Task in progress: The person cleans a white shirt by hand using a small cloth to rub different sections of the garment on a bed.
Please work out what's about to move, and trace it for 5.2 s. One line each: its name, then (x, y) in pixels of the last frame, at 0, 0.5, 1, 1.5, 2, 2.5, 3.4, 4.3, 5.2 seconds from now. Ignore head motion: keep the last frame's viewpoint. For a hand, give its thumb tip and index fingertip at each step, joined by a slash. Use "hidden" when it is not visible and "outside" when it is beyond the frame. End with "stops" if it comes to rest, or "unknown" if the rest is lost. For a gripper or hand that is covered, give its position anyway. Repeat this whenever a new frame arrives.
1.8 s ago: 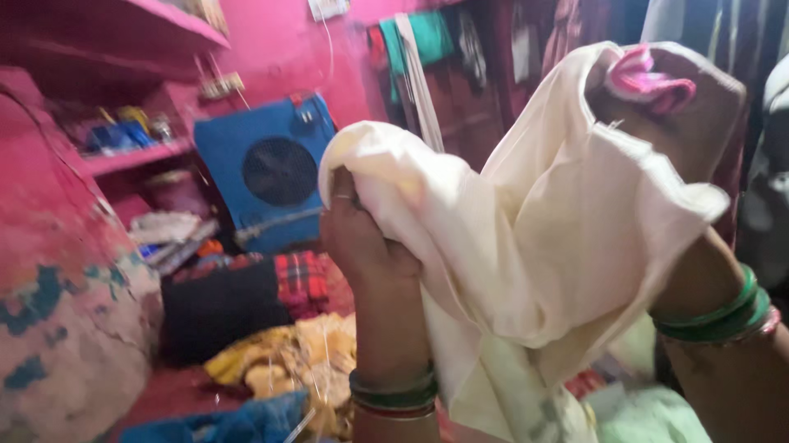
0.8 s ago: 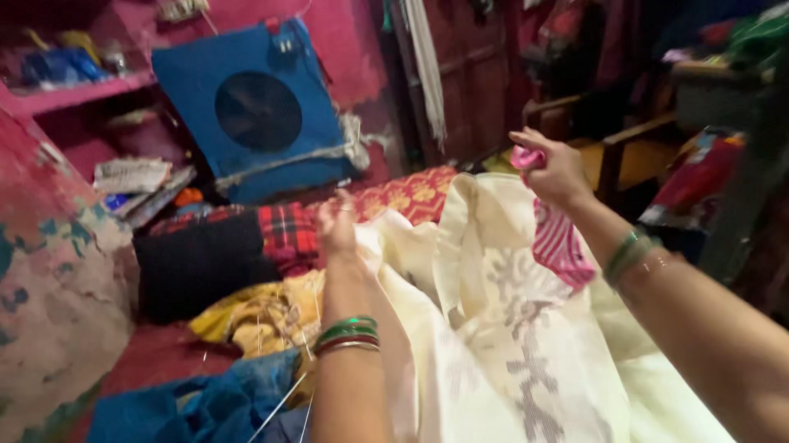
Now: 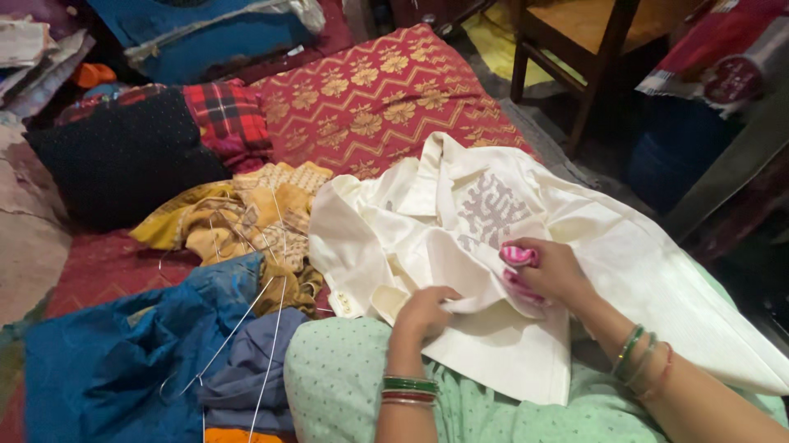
white embroidered shirt: (487, 265) (480, 257) (480, 256) (550, 356) (513, 331) (469, 282) (464, 259) (447, 252) (447, 252)
small pink striped cloth: (520, 268) (537, 288) (536, 300) (681, 362) (548, 295) (520, 280) (487, 236) (498, 245) (498, 245)
thin wire hanger: (265, 224) (265, 224) (265, 224) (265, 224) (265, 224) (265, 224) hidden (273, 234) (329, 218)
left hand: (475, 333)/(461, 295) (326, 250)/(340, 242) (353, 239)/(347, 228) (362, 254)/(377, 221) (462, 233)/(450, 224) (422, 263)/(395, 268) (432, 274)/(420, 235) (277, 251)/(281, 243) (395, 226)/(396, 222)
right hand: (517, 270)/(510, 245) (499, 358)/(488, 324) (476, 348)/(487, 334) (686, 407)/(659, 392) (482, 266)/(489, 264) (469, 226)/(478, 232) (489, 231)/(480, 213) (458, 276)/(447, 263) (455, 265)/(449, 255)

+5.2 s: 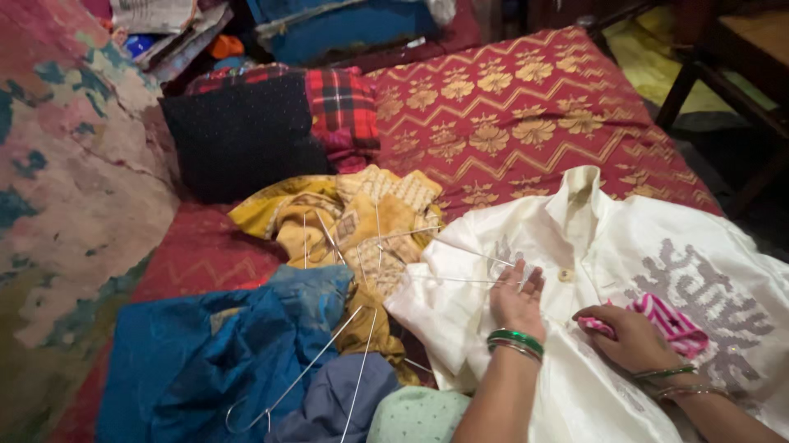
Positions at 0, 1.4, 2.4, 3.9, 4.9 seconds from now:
small pink striped cloth: (660, 324) (602, 328) (593, 336) (597, 338) (689, 318)
thin wire hanger: (320, 394) (320, 394) (322, 414) (309, 307) (567, 244)
thin wire hanger: (438, 256) (492, 268) (352, 283) stops
left hand: (513, 270)/(512, 264) (520, 286)/(527, 284) (378, 306)/(368, 322) (428, 240)/(428, 230) (437, 253)/(409, 254)
right hand: (588, 336)/(579, 319) (594, 294)/(584, 296) (567, 323)/(563, 330) (569, 314)/(558, 318) (713, 249)/(699, 244)

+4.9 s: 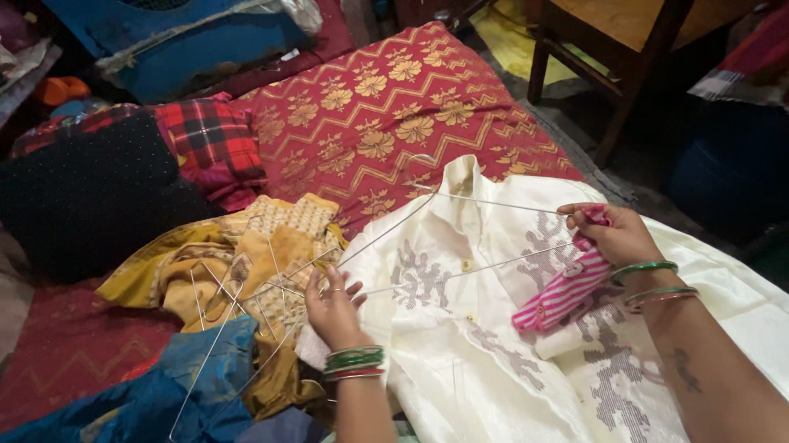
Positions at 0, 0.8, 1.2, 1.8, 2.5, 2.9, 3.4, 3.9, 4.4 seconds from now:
white embroidered shirt: (505, 320) (513, 313) (516, 307) (522, 317) (518, 313) (515, 308) (516, 307) (515, 309) (492, 310)
small pink striped cloth: (567, 283) (526, 290) (583, 269) (606, 256) (539, 299) (546, 311) (576, 316) (569, 335) (512, 324)
thin wire hanger: (450, 240) (369, 217) (403, 242) (466, 260) (490, 248) (488, 257) (490, 263) (492, 266) (475, 231)
left hand: (328, 275)/(302, 282) (337, 269)/(346, 288) (352, 288)/(364, 298) (402, 288)/(410, 300) (464, 263)/(470, 257) (474, 277)/(465, 272) (469, 288)/(452, 277) (472, 294)/(459, 292) (399, 256)/(402, 265)
right hand: (573, 216)/(563, 213) (506, 299)/(515, 271) (578, 232)/(577, 243) (591, 214)/(591, 200) (477, 319)/(467, 272) (488, 346)/(484, 331) (477, 334)/(490, 347) (485, 359)/(491, 352) (450, 276)/(451, 268)

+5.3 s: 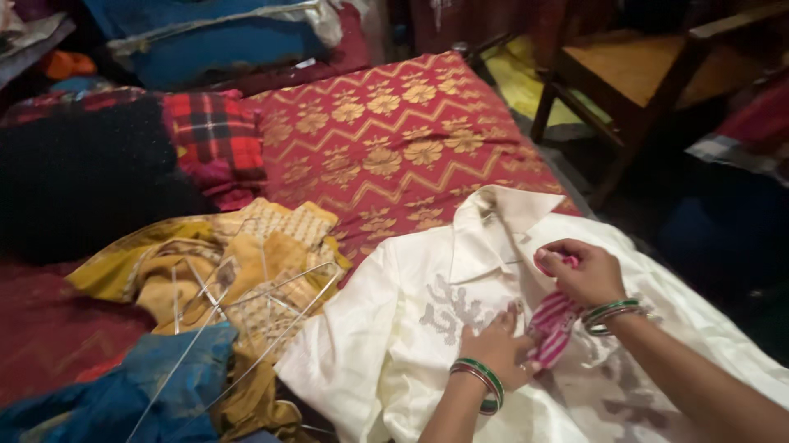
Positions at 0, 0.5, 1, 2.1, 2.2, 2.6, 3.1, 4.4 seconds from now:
white embroidered shirt: (530, 345) (522, 350) (516, 350) (510, 339) (508, 343) (510, 347) (509, 342) (526, 393)
small pink striped cloth: (555, 320) (549, 357) (568, 302) (618, 339) (617, 342) (637, 335) (623, 360) (668, 362)
thin wire hanger: (508, 240) (508, 240) (508, 240) (501, 248) (493, 230) (501, 240) (491, 229) (487, 225)
left hand: (530, 370)/(528, 337) (477, 326)/(477, 316) (450, 244)/(436, 248) (459, 270)/(437, 229) (475, 256)/(455, 219) (455, 238)/(462, 223) (467, 245)/(455, 235) (506, 423)/(514, 403)
right hand: (538, 257)/(535, 255) (536, 313)/(545, 316) (540, 210)/(547, 205) (572, 228)/(569, 235) (575, 231)/(570, 238) (612, 229)/(617, 245) (542, 263)/(558, 248) (570, 369)/(566, 354)

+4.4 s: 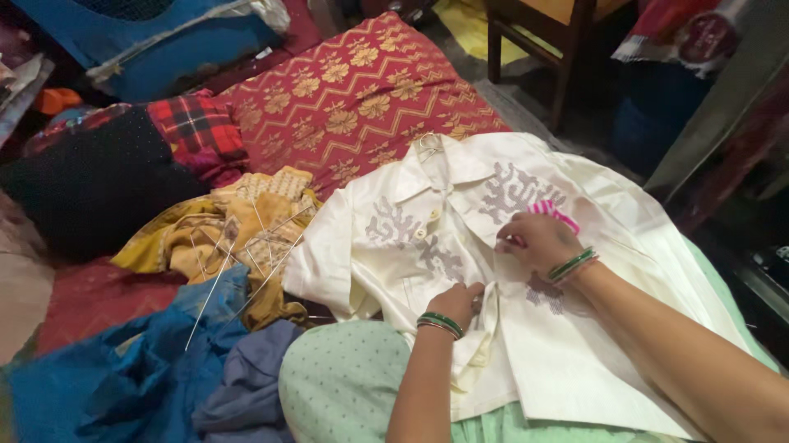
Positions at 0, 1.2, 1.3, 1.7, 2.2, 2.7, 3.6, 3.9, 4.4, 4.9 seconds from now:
white embroidered shirt: (481, 277) (508, 295) (506, 292) (509, 281) (489, 280) (501, 283) (502, 278) (497, 272) stops
small pink striped cloth: (552, 218) (556, 248) (558, 243) (545, 238) (479, 301) stops
left hand: (474, 306)/(480, 293) (488, 285)/(490, 270) (487, 243)/(484, 229) (504, 324)/(496, 314) (411, 270)/(413, 269) (461, 228)/(459, 221) (465, 228)/(466, 203) (458, 233)/(460, 221) (469, 228)/(466, 222) (474, 224)/(473, 219)
right hand: (502, 246)/(500, 238) (520, 287)/(516, 286) (522, 286)/(516, 284) (517, 249)/(509, 243) (469, 253)/(464, 241) (482, 222)/(482, 215) (487, 226)/(499, 225) (483, 205)/(496, 205) (477, 218)/(483, 213) (474, 221)/(478, 215)

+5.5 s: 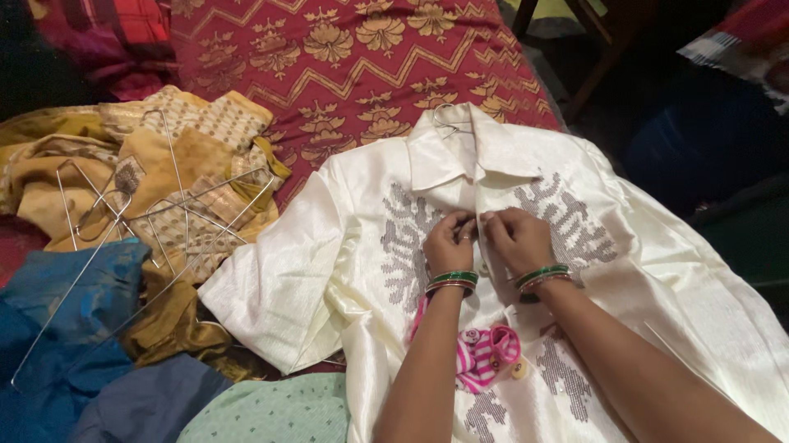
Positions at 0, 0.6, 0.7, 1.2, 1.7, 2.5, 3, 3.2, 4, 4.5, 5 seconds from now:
white embroidered shirt: (493, 295) (495, 295) (496, 295) (499, 295) (500, 296) (501, 309) (497, 323) (499, 319) (504, 313) stops
left hand: (472, 224)/(471, 216) (477, 217)/(483, 221) (482, 218)/(479, 218) (471, 218)/(461, 215) (474, 223)/(464, 217) (462, 246)/(462, 231) (475, 304)/(476, 277) (476, 306)/(480, 286) (487, 286)/(483, 280) (475, 280)/(476, 270) (485, 274)/(477, 272)
right hand: (488, 217)/(489, 222) (490, 223)/(497, 209) (489, 227)/(496, 213) (487, 227)/(492, 211) (492, 225)/(491, 211) (486, 285)/(502, 233) (496, 330)/(508, 284) (495, 327)/(512, 282) (505, 274)/(501, 268) (503, 285)/(496, 273) (492, 285)/(496, 273)

